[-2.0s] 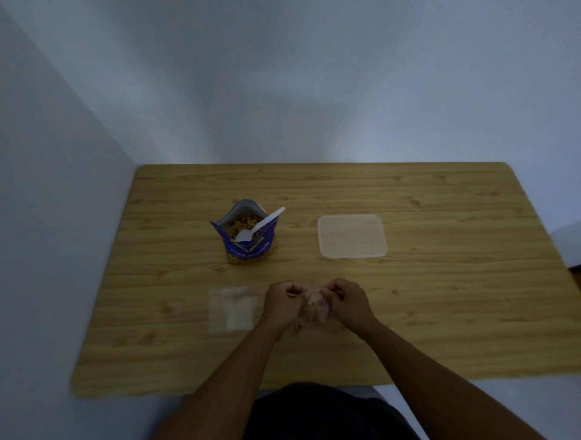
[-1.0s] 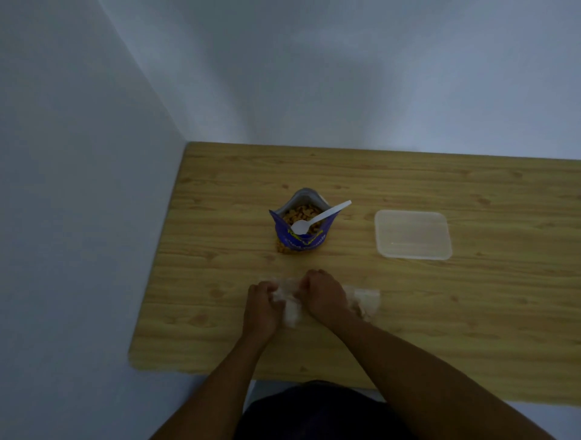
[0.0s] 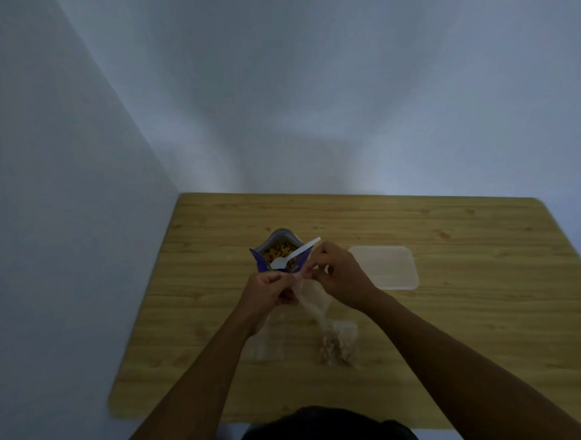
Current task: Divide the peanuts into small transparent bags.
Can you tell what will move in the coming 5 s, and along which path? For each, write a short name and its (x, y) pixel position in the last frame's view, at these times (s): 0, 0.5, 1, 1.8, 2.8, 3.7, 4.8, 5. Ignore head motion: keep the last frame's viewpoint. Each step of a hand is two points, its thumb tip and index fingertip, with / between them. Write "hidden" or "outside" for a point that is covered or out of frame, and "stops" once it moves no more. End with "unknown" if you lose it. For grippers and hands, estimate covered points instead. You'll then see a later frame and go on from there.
white plastic spoon: (295, 253) (295, 253) (295, 253) (294, 254) (287, 247) (299, 244) (279, 220) (275, 221)
small clear zip bag: (311, 298) (307, 292) (297, 289) (248, 258) (246, 262) (244, 255) (267, 248) (262, 247)
left hand: (296, 276)/(300, 285) (296, 267)/(295, 277) (307, 289)/(310, 259) (267, 257)/(258, 252) (267, 271)/(253, 245) (266, 257)/(253, 242) (291, 255)/(277, 232) (283, 253)/(272, 242)
right hand: (309, 273)/(303, 273) (310, 283)/(305, 280) (306, 266)/(298, 265) (306, 239)/(312, 241) (296, 241)/(293, 240) (321, 236)/(318, 239) (285, 205)/(287, 206) (281, 208)/(283, 207)

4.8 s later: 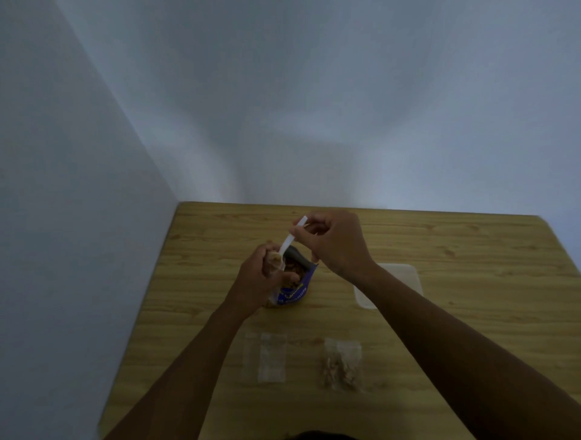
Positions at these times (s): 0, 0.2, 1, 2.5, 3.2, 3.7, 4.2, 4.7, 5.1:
white plastic spoon: (288, 241) (284, 243) (286, 239) (292, 272) (320, 255) (290, 270) (290, 270) (305, 262) (312, 239)
small clear zip bag: (274, 270) (269, 268) (275, 265) (256, 279) (255, 267) (254, 275) (252, 275) (252, 269) (266, 265)
left hand: (298, 276)/(283, 250) (289, 273)/(277, 261) (286, 266)/(279, 262) (263, 284)/(261, 263) (264, 270)/(257, 262) (262, 276)/(258, 271) (259, 275)/(255, 271) (260, 270)/(260, 264) (273, 270)/(267, 273)
right hand: (295, 226)/(296, 226) (291, 229)/(292, 228) (291, 226)/(289, 222) (300, 262)/(297, 265) (343, 245)/(339, 249) (300, 259)/(295, 263) (301, 258)/(297, 264) (328, 253)/(322, 259) (337, 225)/(333, 230)

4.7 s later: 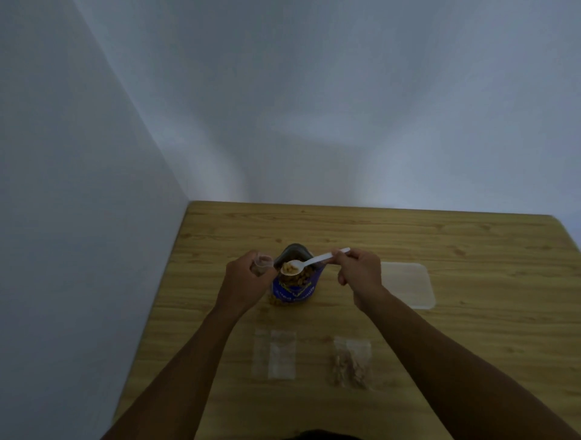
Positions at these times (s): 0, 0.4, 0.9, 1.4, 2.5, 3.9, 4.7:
white plastic spoon: (315, 260) (322, 237) (298, 234) (310, 263) (311, 271) stops
small clear zip bag: (262, 266) (277, 263) (283, 262) (275, 267) (326, 328) (334, 365) (334, 365)
small clear zip bag: (282, 355) (282, 355) (282, 355) (282, 355) (282, 355) (282, 361) (300, 327)
left hand: (271, 267)/(270, 262) (284, 267)/(278, 270) (292, 261)/(286, 258) (290, 266)/(282, 259) (311, 305)/(319, 307) (265, 359)/(266, 346) (298, 311)/(306, 312)
right hand: (337, 251)/(332, 257) (348, 223)/(344, 227) (305, 223)/(302, 219) (321, 251)/(320, 250) (338, 303)/(339, 309) (291, 340)/(289, 334) (307, 309)/(302, 298)

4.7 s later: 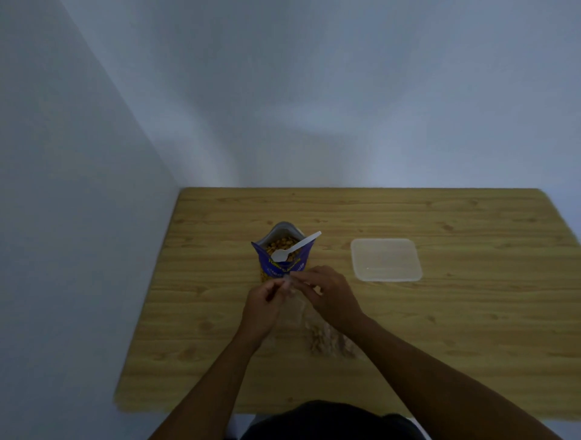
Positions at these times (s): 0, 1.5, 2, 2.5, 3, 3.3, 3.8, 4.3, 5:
white plastic spoon: (296, 247) (296, 247) (296, 247) (296, 247) (296, 247) (296, 247) (295, 247) (292, 230) (292, 240)
small clear zip bag: (291, 303) (306, 289) (299, 288) (300, 273) (290, 270) (285, 264) (262, 263) (254, 264) (254, 259)
left hand: (287, 285)/(295, 286) (295, 267)/(291, 276) (300, 269)/(299, 275) (303, 291)/(309, 266) (303, 277)/(301, 261) (300, 269)/(294, 260) (278, 265)/(268, 259) (269, 260)/(257, 254) (268, 259)/(257, 247)
right hand: (296, 282)/(291, 273) (304, 265)/(307, 261) (312, 263)/(309, 267) (309, 264)/(305, 265) (290, 256)/(310, 273) (293, 255)/(291, 262) (306, 234)/(311, 235) (293, 223)/(294, 221) (301, 230)/(300, 230)

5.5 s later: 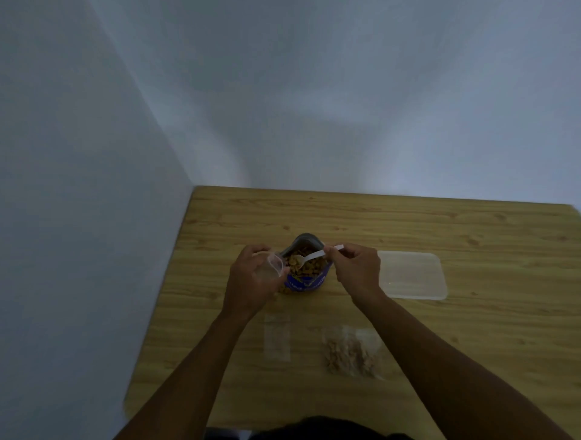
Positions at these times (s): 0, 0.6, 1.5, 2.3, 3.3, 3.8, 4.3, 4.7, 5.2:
white plastic spoon: (314, 256) (310, 257) (332, 251) (309, 235) (311, 260) (308, 258) (316, 251) (334, 238) (328, 230)
small clear zip bag: (270, 268) (274, 272) (278, 269) (298, 253) (270, 270) (271, 268) (271, 271) (283, 264) (305, 256)
left hand: (286, 270)/(275, 259) (287, 274)/(276, 265) (290, 270)/(275, 272) (308, 254)/(292, 258) (276, 270)/(263, 279) (280, 271)/(272, 277) (279, 272)/(272, 277) (291, 264)/(281, 269) (312, 257)/(295, 262)
right hand: (328, 246)/(327, 248) (321, 247)/(319, 251) (354, 247)/(353, 252) (315, 221)/(314, 223) (322, 248)/(319, 252) (322, 248)/(320, 255) (338, 245)/(333, 251) (361, 232)/(358, 235) (347, 214)/(344, 221)

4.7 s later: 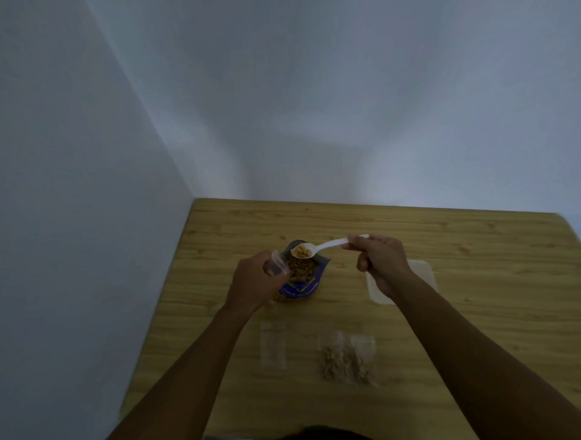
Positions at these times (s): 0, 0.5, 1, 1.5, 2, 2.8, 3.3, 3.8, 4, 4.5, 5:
white plastic spoon: (327, 245) (320, 236) (326, 221) (320, 246) (315, 266) stops
small clear zip bag: (276, 267) (296, 259) (284, 260) (301, 290) (356, 353) (355, 360) stops
small clear zip bag: (273, 345) (273, 345) (273, 345) (273, 345) (273, 345) (275, 344) (276, 343) (304, 325) (311, 326) (321, 325) (322, 324)
left hand: (286, 270)/(276, 275) (305, 263)/(289, 268) (301, 263)/(288, 260) (289, 267)/(299, 270) (345, 324)/(349, 329) (273, 338)/(258, 327) (280, 339)/(282, 337) (293, 306)/(300, 304) (299, 305)/(308, 305) (311, 302)/(318, 306) (312, 299)/(319, 302)
right hand: (352, 238)/(349, 242) (337, 220)/(334, 227) (341, 207)/(339, 206) (317, 269)/(322, 262) (362, 324)/(362, 328) (327, 348)/(320, 341) (301, 336)/(296, 319) (313, 305)/(304, 292) (318, 304)/(312, 293) (328, 302)/(319, 291) (326, 300)/(321, 295)

